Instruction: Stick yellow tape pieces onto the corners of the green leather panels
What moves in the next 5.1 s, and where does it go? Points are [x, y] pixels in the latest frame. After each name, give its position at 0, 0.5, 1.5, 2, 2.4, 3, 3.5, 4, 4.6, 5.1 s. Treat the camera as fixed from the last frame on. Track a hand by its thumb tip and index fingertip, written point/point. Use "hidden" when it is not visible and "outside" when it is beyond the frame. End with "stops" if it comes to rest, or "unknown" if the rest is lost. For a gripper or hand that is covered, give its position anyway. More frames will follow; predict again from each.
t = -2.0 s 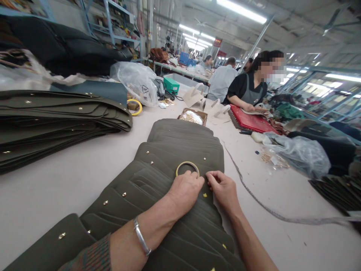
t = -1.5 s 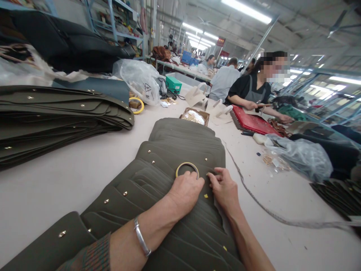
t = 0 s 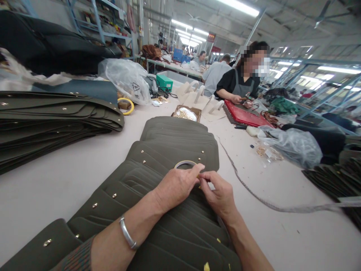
yellow tape roll: [186, 168] [186, 169] [177, 164] [178, 164] [178, 164] [184, 165] [182, 166] [181, 166] [181, 169] [180, 169]
left hand: [197, 180]/[203, 169] [196, 176]/[196, 178] [186, 175]/[190, 176] [186, 174]/[190, 176] [187, 175]/[191, 176] [195, 177]/[202, 162] [193, 176]/[195, 176] [193, 177]/[193, 179] [191, 179]/[192, 183] [190, 179]/[191, 182]
right hand: [204, 179]/[199, 179] [205, 171]/[205, 173] [197, 179]/[195, 179] [200, 182]/[197, 184] [198, 180]/[198, 185] [203, 177]/[199, 171] [202, 177]/[198, 180] [203, 169]/[203, 171] [200, 169]/[199, 171] [202, 171]/[199, 171]

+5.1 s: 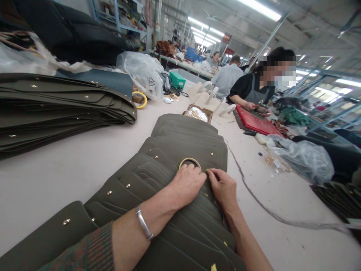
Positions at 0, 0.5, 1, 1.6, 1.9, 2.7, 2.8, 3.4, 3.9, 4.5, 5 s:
left hand: [199, 179]/[199, 182] [200, 176]/[202, 179] [208, 179]/[216, 166] [208, 178]/[206, 181] [200, 179]/[201, 182] [200, 180]/[200, 183] [200, 178]/[200, 181] [203, 176]/[204, 177] [207, 179]/[217, 165] [207, 178]/[205, 180] [201, 180]/[201, 183]
right hand: [210, 173]/[208, 172] [207, 179]/[208, 186] [214, 180]/[208, 175] [213, 176]/[211, 179] [216, 175]/[215, 178] [215, 177]/[215, 175] [215, 179]/[213, 180] [209, 177]/[211, 187] [216, 179]/[212, 174] [213, 178]/[211, 179] [213, 172]/[211, 174]

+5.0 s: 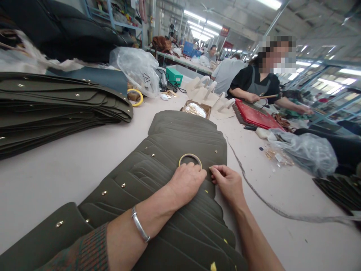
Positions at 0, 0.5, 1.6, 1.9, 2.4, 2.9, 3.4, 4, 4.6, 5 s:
yellow tape roll: [190, 164] [190, 164] [191, 162] [195, 165] [197, 165] [200, 163] [191, 160] [194, 162] stops
small yellow tape piece: hidden hidden hidden hidden hidden [214, 172] [218, 175] [214, 179] [214, 180] [213, 177]
left hand: [200, 176]/[200, 180] [200, 176]/[199, 180] [199, 174]/[201, 176] [204, 176]/[213, 172] [207, 178]/[211, 174] [213, 175]/[210, 179] [200, 173]/[203, 172] [202, 176]/[205, 178] stops
right hand: [212, 168]/[211, 170] [212, 168]/[214, 164] [210, 177]/[211, 186] [218, 174]/[214, 172] [215, 179]/[210, 180] [217, 171]/[216, 174] [220, 174]/[219, 176] [216, 180]/[214, 183] [218, 182]/[215, 186] [216, 177]/[214, 181]

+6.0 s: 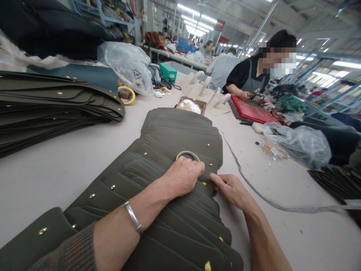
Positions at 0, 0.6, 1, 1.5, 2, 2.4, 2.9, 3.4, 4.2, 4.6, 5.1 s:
small yellow tape piece: hidden [206, 171] [207, 174] [215, 166] [209, 166] stops
left hand: [199, 173]/[200, 174] [204, 175]/[211, 160] [204, 175]/[207, 172] [201, 171]/[202, 174] [195, 171]/[197, 176] stops
right hand: [211, 174]/[214, 189] [212, 176]/[207, 172] [212, 176]/[208, 177] [215, 166]/[214, 168] [211, 164]/[210, 168] [210, 166]/[208, 168] [215, 165]/[215, 164] [210, 165]/[208, 166] [216, 166]/[214, 163] [211, 166]/[208, 167] [215, 164]/[211, 165]

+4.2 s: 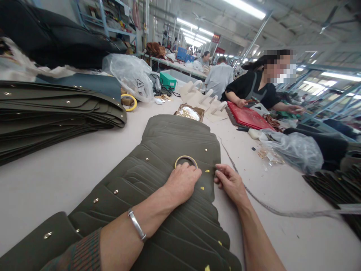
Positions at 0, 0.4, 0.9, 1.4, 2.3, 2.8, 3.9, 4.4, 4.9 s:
yellow tape roll: [186, 166] [186, 166] [186, 165] [186, 165] [188, 163] [194, 164] [191, 166] [183, 161] [187, 167]
small yellow tape piece: hidden hidden hidden hidden hidden [206, 171] [205, 174] [209, 174] [205, 182]
left hand: [193, 176]/[196, 180] [193, 177]/[196, 181] [195, 176]/[196, 180] [195, 177]/[196, 180] [198, 173]/[199, 176] [204, 175]/[211, 170] [202, 175]/[200, 181] [192, 173]/[194, 173] [195, 179]/[199, 181]
right hand: [215, 171]/[212, 168] [210, 171]/[207, 172] [214, 170]/[210, 170] [210, 170]/[207, 170] [216, 183]/[210, 184] [212, 176]/[206, 169] [209, 172]/[207, 175] [210, 173]/[209, 175] [208, 180]/[207, 183]

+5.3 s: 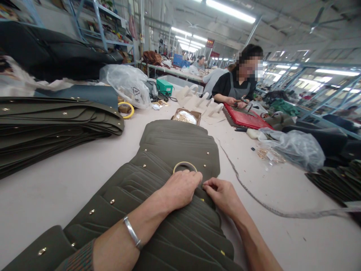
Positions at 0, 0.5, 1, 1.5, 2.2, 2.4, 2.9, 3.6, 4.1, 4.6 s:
left hand: [195, 185]/[198, 185] [194, 185]/[197, 186] [195, 185]/[197, 185] [197, 178]/[204, 175] [199, 181]/[203, 173] [198, 178]/[198, 179] [193, 176]/[194, 179] [192, 178]/[193, 182] [192, 178]/[193, 182] [194, 176]/[195, 179]
right hand: [206, 186]/[203, 190] [208, 189]/[206, 193] [204, 182]/[204, 189] [203, 185]/[206, 188] [206, 181]/[201, 181] [205, 180]/[202, 181] [212, 169]/[211, 171] [206, 172]/[205, 171] [206, 174]/[204, 175] [202, 181]/[203, 188]

